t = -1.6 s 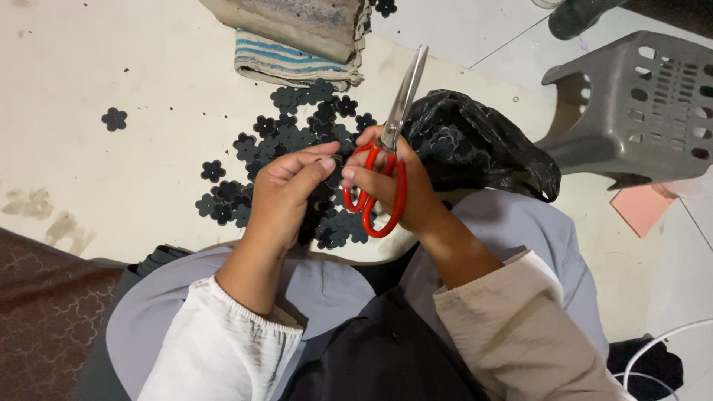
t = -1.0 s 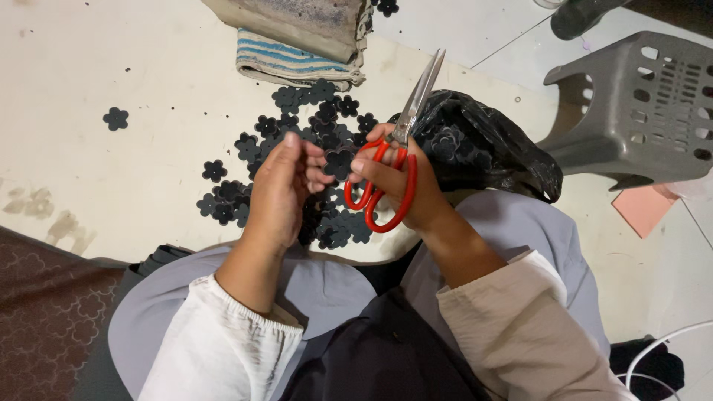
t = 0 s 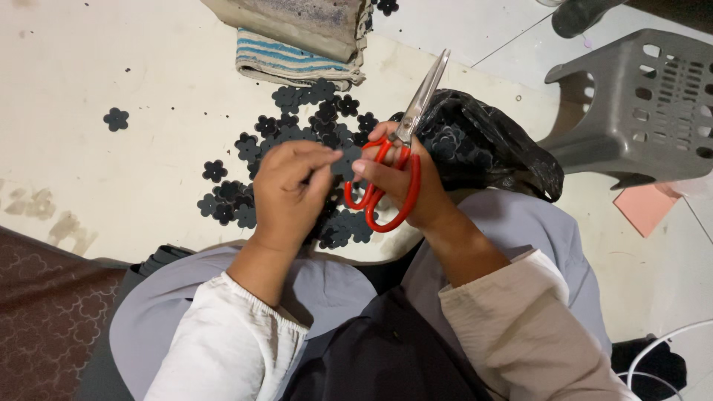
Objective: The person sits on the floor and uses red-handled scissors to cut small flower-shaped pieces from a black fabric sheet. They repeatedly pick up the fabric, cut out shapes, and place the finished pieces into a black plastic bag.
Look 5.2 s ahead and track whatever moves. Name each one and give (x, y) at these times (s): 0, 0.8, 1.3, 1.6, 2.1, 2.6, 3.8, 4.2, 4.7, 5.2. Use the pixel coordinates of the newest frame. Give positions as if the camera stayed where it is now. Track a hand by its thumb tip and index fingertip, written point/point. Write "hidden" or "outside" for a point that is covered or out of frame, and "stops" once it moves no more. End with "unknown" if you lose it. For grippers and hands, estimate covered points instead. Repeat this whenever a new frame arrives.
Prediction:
red-handled scissors: (401, 144) (436, 140) (457, 120) (424, 143) (393, 157) (380, 135) (386, 132) stops
black fabric flower: (348, 162) (395, 142) hidden hidden hidden hidden hidden hidden hidden hidden
black fabric flower: hidden hidden hidden hidden (308, 139) (330, 162) (340, 160) stops
left hand: (326, 162)/(330, 152) (310, 150)/(314, 148) (303, 188)/(296, 164) (292, 165)/(289, 164) (303, 152)/(298, 129) (335, 159)/(334, 154) (333, 164)/(337, 151) (334, 171)/(335, 149) (322, 173)/(326, 149) (327, 169)/(331, 157)
right hand: (360, 166)/(372, 139) (421, 136)/(419, 127) (421, 141)/(440, 109) (453, 133)/(388, 150) (380, 185)/(374, 161) (355, 162)/(358, 133) (355, 162)/(366, 132) (354, 171)/(369, 138) (355, 163)/(363, 134) (354, 164)/(365, 135)

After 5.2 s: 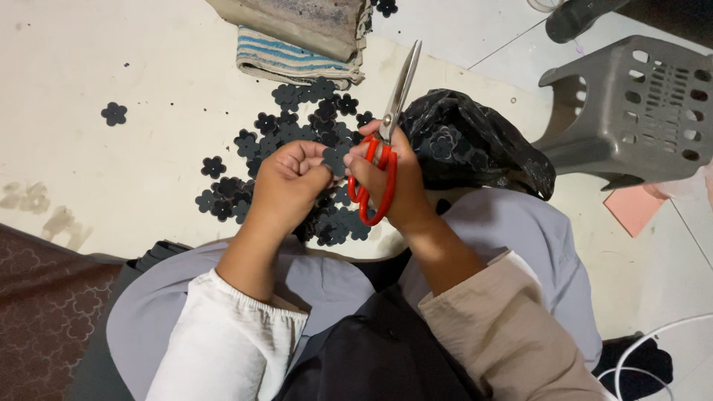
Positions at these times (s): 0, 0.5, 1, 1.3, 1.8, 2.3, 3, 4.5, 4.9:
red-handled scissors: (384, 136) (377, 134) (387, 137) (385, 137) (385, 138) (383, 138) (393, 138) (480, 113) (419, 131)
black fabric flower: (336, 159) (336, 156) (337, 154) (335, 154) (334, 157) (336, 159) (343, 145) hidden hidden
left hand: (326, 166)/(330, 154) (335, 171)/(331, 147) (327, 166)/(322, 138) (326, 167)/(321, 143) (315, 159)/(325, 158) (321, 154)/(327, 161) (331, 160)/(335, 145) (302, 160)/(304, 154) (317, 166)/(305, 152)
right hand: (353, 161)/(364, 133) (346, 159)/(357, 134) (353, 156)/(365, 132) (348, 157)/(361, 133) (348, 158)/(360, 132) (350, 152)/(359, 133) (362, 153)/(368, 132) (443, 122)/(475, 104) (389, 149)/(405, 126)

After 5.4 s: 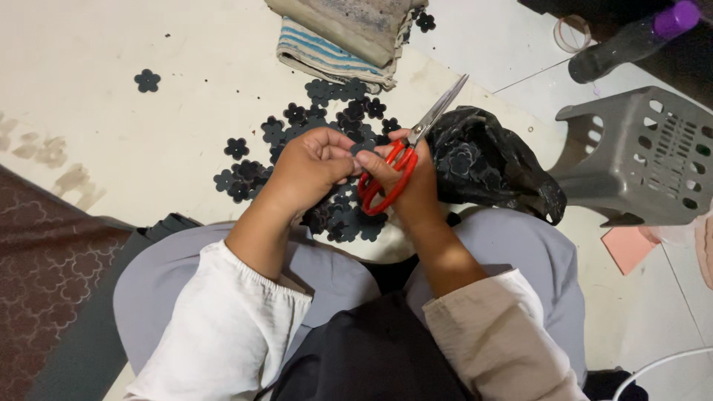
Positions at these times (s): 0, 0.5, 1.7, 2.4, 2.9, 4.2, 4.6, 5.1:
black fabric flower: (363, 150) (363, 152) (360, 164) (363, 158) stops
left hand: (356, 162)/(353, 150) (358, 157)/(359, 148) (352, 155)/(360, 152) (346, 152)/(350, 134) stops
right hand: (367, 156)/(391, 136) (380, 155)/(395, 135) (371, 168)/(386, 143) (381, 161)/(399, 139) (380, 161)/(400, 137) (379, 159)/(398, 139) (378, 160)/(393, 141) (387, 157)/(396, 140)

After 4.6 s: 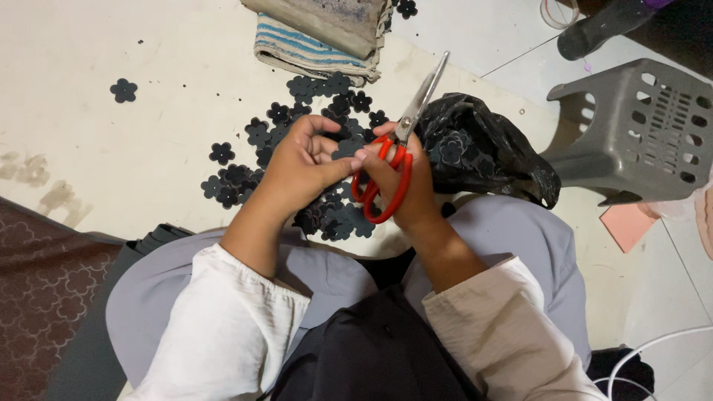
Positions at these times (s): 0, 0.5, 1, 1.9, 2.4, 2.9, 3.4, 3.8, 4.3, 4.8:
red-handled scissors: (402, 136) (402, 136) (402, 138) (402, 137) (396, 143) (402, 140) (397, 138) (429, 131) (509, 121) (502, 121)
black fabric flower: (349, 150) (349, 151) (347, 155) (346, 150) (345, 160) (349, 155) (344, 159) (373, 144) (455, 119) (439, 121)
left hand: (348, 161)/(336, 131) (344, 156)/(337, 130) (341, 162)/(337, 134) (347, 156)/(340, 125) (335, 156)/(346, 127) (332, 150)/(346, 119) (333, 128)/(342, 147) (314, 146)/(332, 129) (318, 181)/(308, 168) (305, 172)/(306, 157)
right hand: (364, 155)/(378, 134) (373, 151)/(381, 132) (363, 156)/(381, 133) (367, 158)/(381, 135) (365, 144)/(375, 139) (366, 152)/(379, 132) (358, 161)/(375, 135) (394, 150)/(410, 125) (470, 126)/(487, 111) (464, 134)/(482, 113)

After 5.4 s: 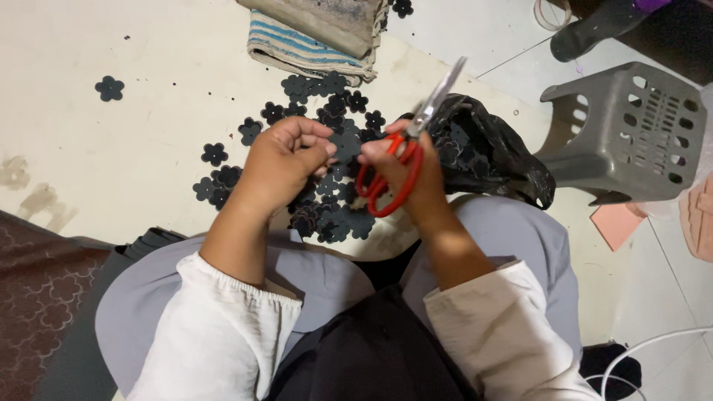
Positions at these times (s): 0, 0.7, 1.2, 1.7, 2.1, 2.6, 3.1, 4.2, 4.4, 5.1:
red-handled scissors: (412, 134) (401, 130) (400, 127) (403, 129) (378, 151) (398, 135) (390, 136) (392, 136) (387, 133) (406, 134)
left hand: (331, 148)/(331, 137) (336, 143)/(337, 132) (325, 116)/(341, 132) (323, 124)/(336, 149) (332, 141)/(342, 137) (334, 147)/(342, 127) (326, 127)/(335, 129) (358, 162)/(344, 160) (356, 165)/(339, 161) (353, 151)/(347, 141)
right hand: (373, 149)/(391, 130) (360, 144)/(376, 123) (360, 144)/(376, 123) (363, 149)/(382, 122) (358, 162)/(369, 130) (362, 146)/(376, 126) (354, 154)/(369, 133) (351, 152)/(372, 123) (353, 150)/(369, 126) (369, 146)/(383, 128)

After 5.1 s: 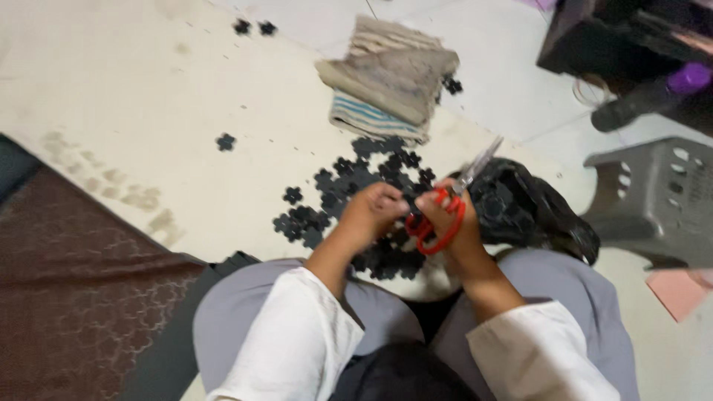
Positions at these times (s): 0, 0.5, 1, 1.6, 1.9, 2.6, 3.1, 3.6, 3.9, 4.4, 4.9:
red-handled scissors: (456, 193) (450, 193) (444, 193) (527, 186) (500, 186) (437, 200) (445, 194) (450, 189) (448, 187) (453, 191) (446, 193)
black fabric flower: hidden hidden hidden hidden hidden (398, 209) (409, 205) (409, 195) (405, 201) (405, 206) (407, 207)
left hand: (410, 205)/(404, 196) (405, 193)/(405, 202) (407, 202)/(400, 211) (373, 216)/(371, 204) (377, 217)/(373, 199) (400, 216)/(400, 203) (403, 212)/(402, 204) (408, 197)/(406, 195) (400, 189)/(407, 202) (398, 198)/(404, 207) (402, 203)/(402, 206)
right hand: (423, 201)/(436, 187) (414, 206)/(431, 189) (416, 207)/(431, 191) (505, 196)/(529, 181) (476, 198)/(500, 180) (411, 211)/(420, 194) (417, 214)/(429, 195) (422, 197)/(434, 189) (417, 199)/(435, 182) (417, 204)/(438, 184) (417, 205)/(429, 191)

